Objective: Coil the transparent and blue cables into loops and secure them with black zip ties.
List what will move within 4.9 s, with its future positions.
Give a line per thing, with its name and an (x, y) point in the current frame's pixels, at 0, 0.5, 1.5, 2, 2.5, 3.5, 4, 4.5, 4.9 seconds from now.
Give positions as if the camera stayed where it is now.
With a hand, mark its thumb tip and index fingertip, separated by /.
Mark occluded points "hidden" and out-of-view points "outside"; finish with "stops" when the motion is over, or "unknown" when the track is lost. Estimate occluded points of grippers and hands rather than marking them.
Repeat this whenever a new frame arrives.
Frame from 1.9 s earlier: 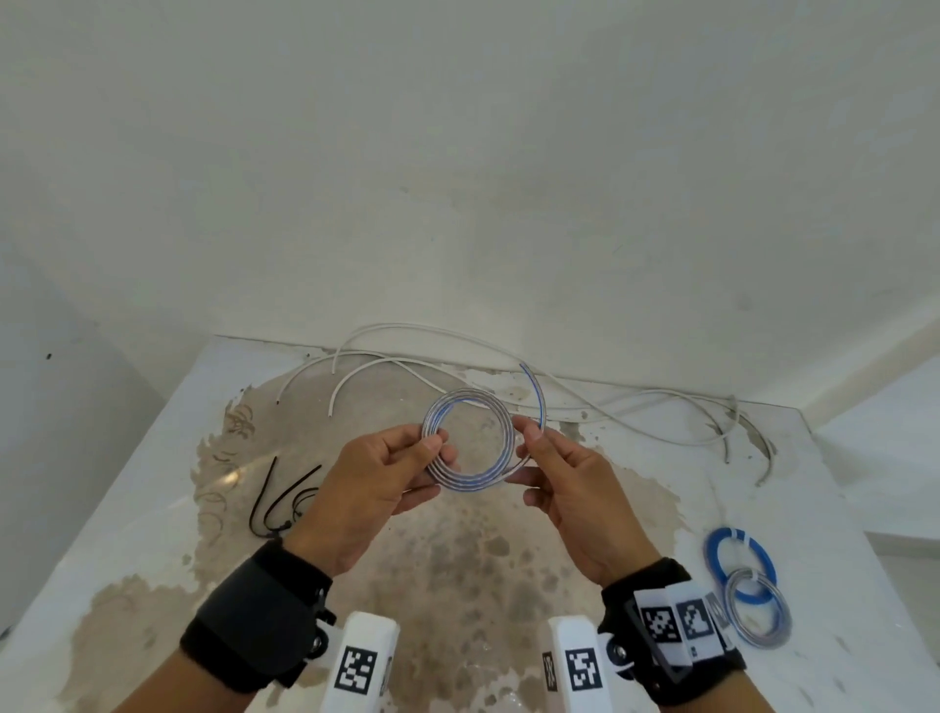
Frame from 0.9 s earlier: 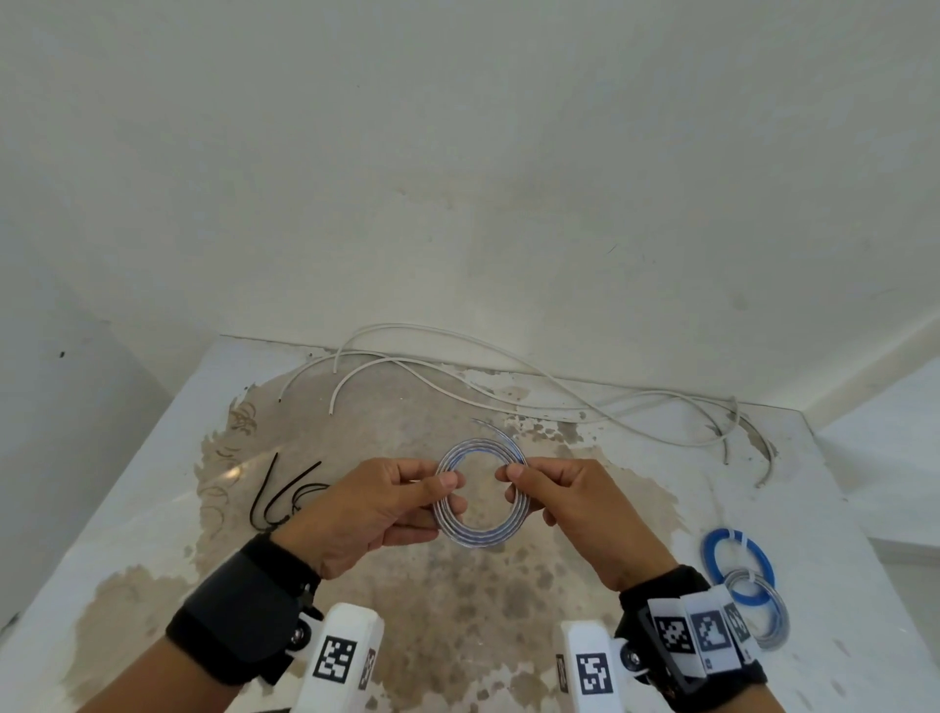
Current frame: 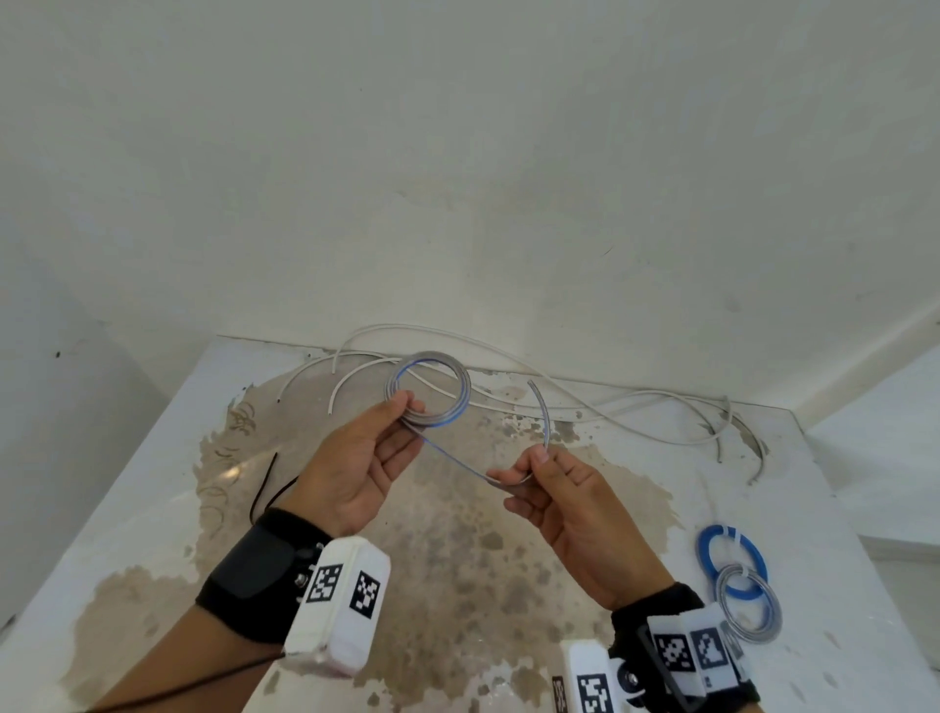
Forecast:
transparent and blue cable coil: (430, 391) (468, 442) (457, 498) (446, 503) (457, 519) (494, 558) (470, 475) (390, 378) (453, 477)
left hand: (404, 396)/(413, 393) (442, 436)/(452, 444) (436, 481)/(440, 496) (432, 431)/(431, 482) (444, 452)/(436, 499) (480, 531)/(481, 532) (437, 459)/(449, 466) (377, 386)/(382, 386) (428, 472)/(439, 476)
right hand: (541, 451)/(521, 469) (570, 434)/(540, 433) (484, 483)/(484, 447) (467, 498)/(467, 460) (476, 503)/(463, 494) (503, 512)/(491, 524) (554, 458)/(527, 460) (555, 457)/(533, 459) (568, 414)/(551, 404)

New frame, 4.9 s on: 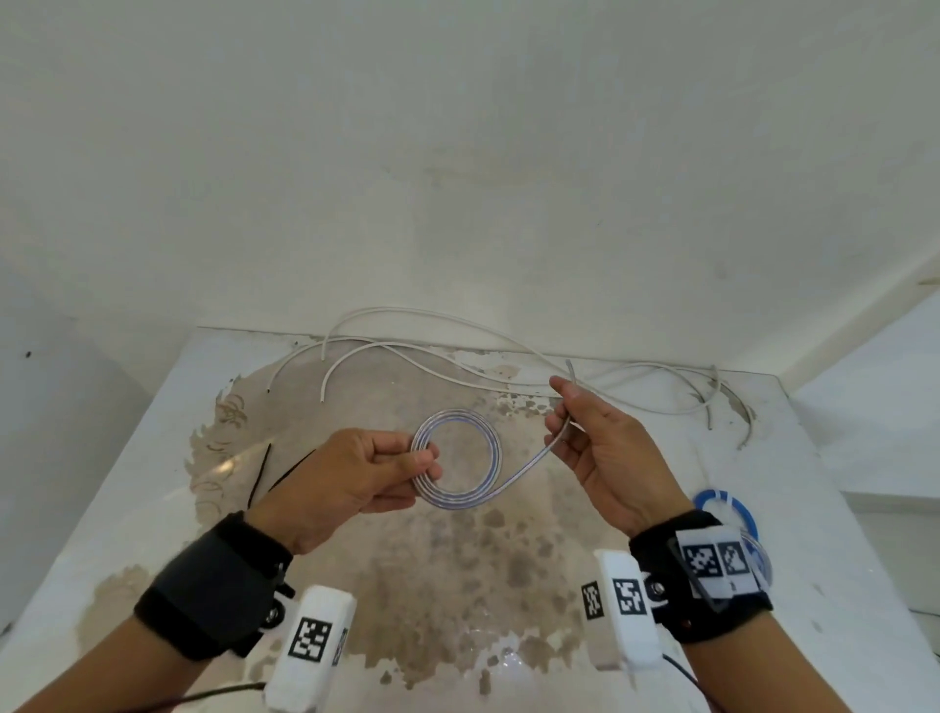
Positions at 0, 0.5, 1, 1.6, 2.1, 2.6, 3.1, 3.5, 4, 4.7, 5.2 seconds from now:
transparent and blue cable coil: (457, 459) (469, 505) (458, 528) (468, 546) (516, 517) (481, 534) (346, 537) (232, 527) (273, 515) (497, 493) (509, 492)
black zip tie: (318, 474) (318, 474) (318, 474) (318, 474) (318, 474) (318, 474) (318, 474) (327, 475) (337, 443) (518, 499) (520, 460)
left hand: (433, 456)/(443, 458) (453, 490)/(461, 493) (453, 500)/(451, 517) (468, 469)/(471, 515) (503, 450)/(505, 494) (459, 469)/(467, 509) (319, 484)/(322, 505) (217, 482)/(206, 504) (250, 468)/(258, 482) (480, 436)/(479, 458) (488, 437)/(496, 451)
right hand: (569, 390)/(551, 380) (472, 432)/(476, 437) (469, 484)/(469, 476) (482, 506)/(478, 491) (535, 502)/(527, 495) (495, 500)/(488, 506) (360, 488)/(353, 508) (362, 473)/(364, 466) (375, 459)/(356, 455) (556, 480)/(540, 477) (555, 471)/(544, 459)

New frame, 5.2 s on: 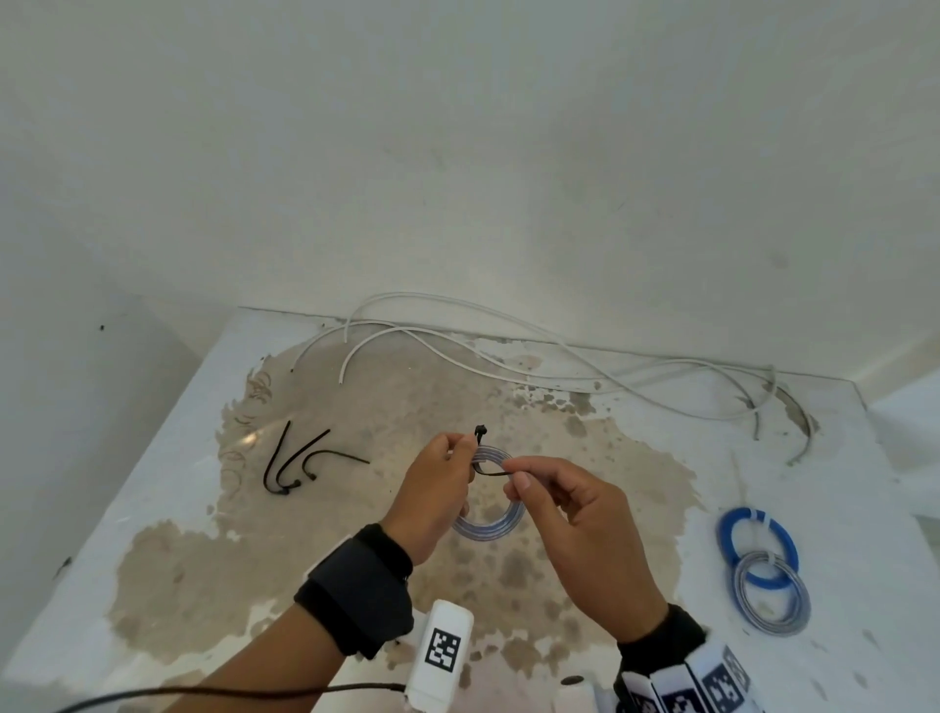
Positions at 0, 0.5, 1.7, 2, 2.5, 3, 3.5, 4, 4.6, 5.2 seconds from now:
transparent and blue cable coil: (488, 494) (514, 493) (556, 519) (558, 541) (558, 549) (566, 561) (566, 565) (561, 556) (574, 564) (576, 565)
black zip tie: (482, 466) (508, 461) (563, 483) (562, 494) (572, 498) (566, 481) (573, 482) (574, 474) (583, 473) (585, 471)
left hand: (470, 436)/(480, 450) (496, 428)/(502, 452) (551, 457)/(564, 478) (559, 470)/(570, 495) (567, 483)/(577, 507) (556, 487)/(568, 516) (558, 486)/(558, 522) (555, 481)/(559, 505) (566, 483)/(571, 518) (572, 481)/(587, 515)
right hand: (519, 481)/(505, 468) (537, 461)/(519, 452) (567, 447)/(569, 442) (570, 447)/(559, 466) (572, 451)/(588, 469) (585, 424)/(570, 451) (567, 463)/(567, 472) (569, 450)/(566, 460) (576, 444)/(572, 454) (582, 440)/(576, 451)

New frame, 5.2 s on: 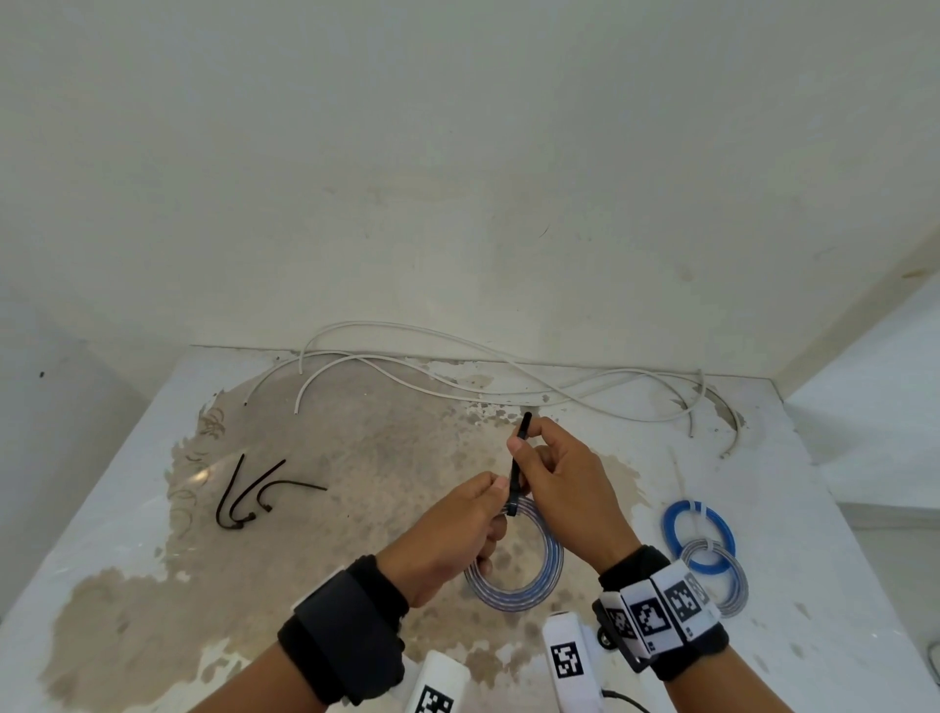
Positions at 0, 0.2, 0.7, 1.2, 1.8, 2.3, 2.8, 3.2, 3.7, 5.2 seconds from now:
transparent and blue cable coil: (514, 554) (515, 553) (514, 558) (508, 554) (509, 537) (507, 539) (503, 541) (500, 536) (462, 551) (474, 506)
black zip tie: (517, 465) (517, 463) (517, 469) (512, 466) (519, 442) (517, 448) (511, 452) (507, 443) (476, 457) (477, 453)
left hand: (507, 476)/(523, 507) (507, 478)/(518, 509) (507, 479)/(532, 505) (512, 476)/(526, 508) (514, 470)/(524, 496) (511, 461)/(527, 492) (508, 472)/(520, 497) (505, 469)/(512, 494) (473, 476)/(483, 502) (448, 480)/(470, 489)
right hand: (513, 437)/(509, 448) (511, 435)/(508, 444) (510, 445)/(509, 454) (506, 443)/(504, 452) (512, 420)/(510, 430) (513, 421)/(508, 431) (509, 422)/(503, 435) (503, 411)/(497, 423) (473, 422)/(467, 434) (523, 522)/(493, 510)

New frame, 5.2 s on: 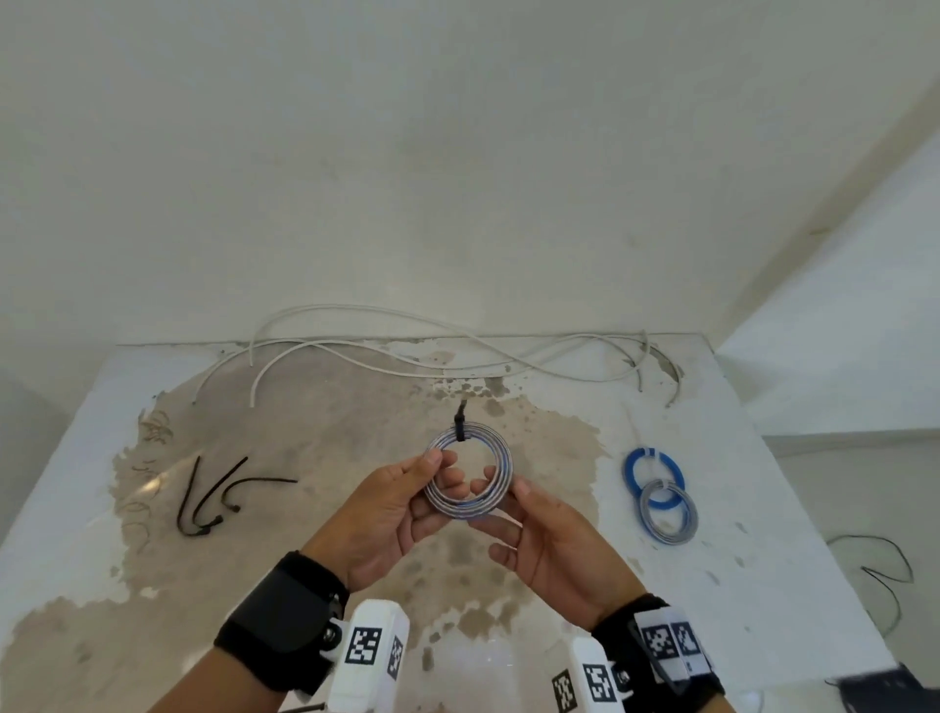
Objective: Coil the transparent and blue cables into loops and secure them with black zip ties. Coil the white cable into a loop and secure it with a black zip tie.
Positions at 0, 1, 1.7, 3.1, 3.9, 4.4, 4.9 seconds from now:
transparent and blue cable coil: (468, 470) (678, 549) (680, 556) stops
black zip tie: (461, 422) (670, 501) (670, 506) (677, 508) stops
white cable: (473, 338) (473, 338) (473, 338) (473, 338) (458, 331) (437, 312) (483, 269)
left hand: (434, 452)/(455, 458) (493, 559)/(472, 497) (491, 559)/(472, 497) (483, 501)/(481, 495) (376, 408)/(385, 408) (332, 381)/(330, 369) (353, 299)/(344, 288)
right hand: (513, 480)/(481, 474) (661, 570)/(666, 560) (670, 582)/(670, 573) (584, 501)/(582, 507) (378, 320)/(375, 308) (378, 300)/(377, 296) (423, 232)/(418, 232)

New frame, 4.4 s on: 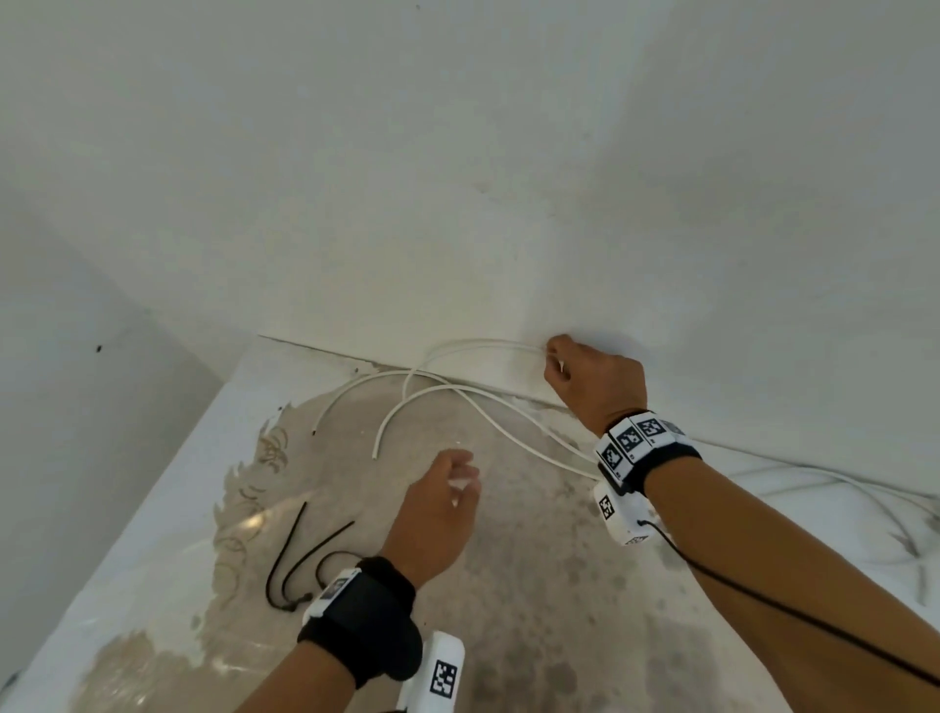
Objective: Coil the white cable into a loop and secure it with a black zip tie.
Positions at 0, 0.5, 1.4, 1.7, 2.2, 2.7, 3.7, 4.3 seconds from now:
white cable: (624, 397) (740, 382) (830, 621) (728, 665) (541, 630) (485, 646) outside outside
left hand: (476, 479)/(476, 456) (531, 379)/(521, 356) outside outside (411, 642)/(449, 608) outside/(471, 679) (433, 700)/outside (410, 652)/outside
right hand: (554, 369)/(555, 364) (680, 326)/(669, 323) (801, 681)/(897, 591) (730, 707)/(715, 680) (517, 712)/(491, 702) (462, 696)/(448, 681) (494, 652)/(465, 620) (531, 646)/(498, 653)

